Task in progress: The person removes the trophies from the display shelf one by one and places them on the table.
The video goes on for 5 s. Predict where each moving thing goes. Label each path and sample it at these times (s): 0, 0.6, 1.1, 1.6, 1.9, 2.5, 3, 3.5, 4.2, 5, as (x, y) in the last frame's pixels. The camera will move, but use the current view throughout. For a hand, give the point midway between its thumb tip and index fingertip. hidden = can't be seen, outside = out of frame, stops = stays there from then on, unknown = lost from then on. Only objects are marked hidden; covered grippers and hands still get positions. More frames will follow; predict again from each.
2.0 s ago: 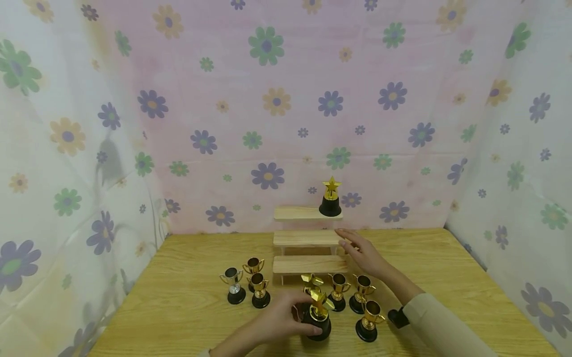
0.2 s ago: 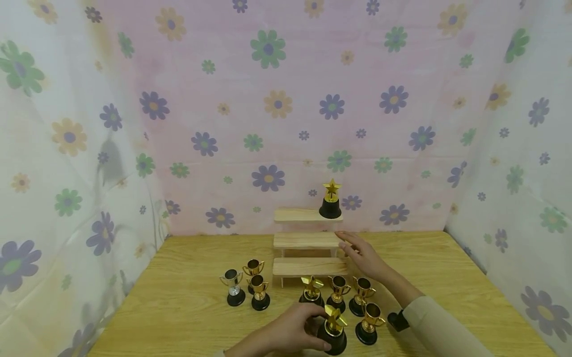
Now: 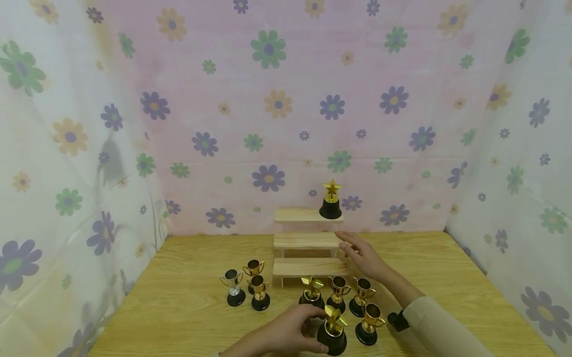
left hand: (324, 333) (309, 318) (297, 283) (304, 248) (307, 238) (309, 224) (314, 215) (317, 207) (325, 202) (327, 203)

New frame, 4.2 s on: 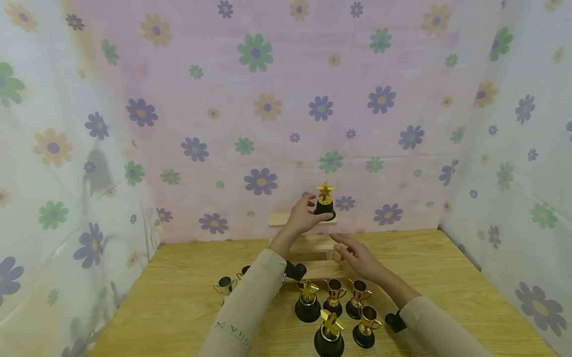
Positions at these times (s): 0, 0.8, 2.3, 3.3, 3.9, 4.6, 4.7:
gold star trophy with black base: (324, 202) (325, 203) (311, 203) (303, 215) (291, 230) (281, 248) (281, 252)
left hand: (318, 204) (320, 205) (309, 205) (302, 218) (287, 231) (278, 250) (278, 253)

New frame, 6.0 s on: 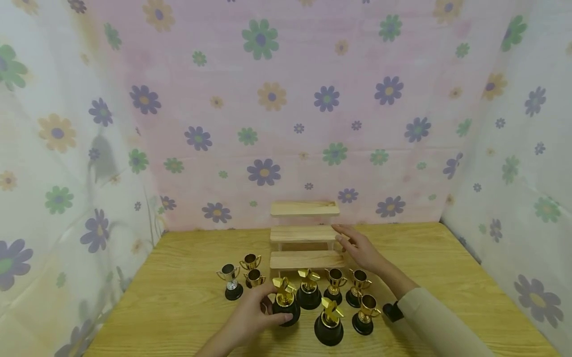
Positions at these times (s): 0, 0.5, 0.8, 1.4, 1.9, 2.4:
left hand: (283, 306) (284, 311) (282, 314) (283, 316) (284, 319) (279, 314)

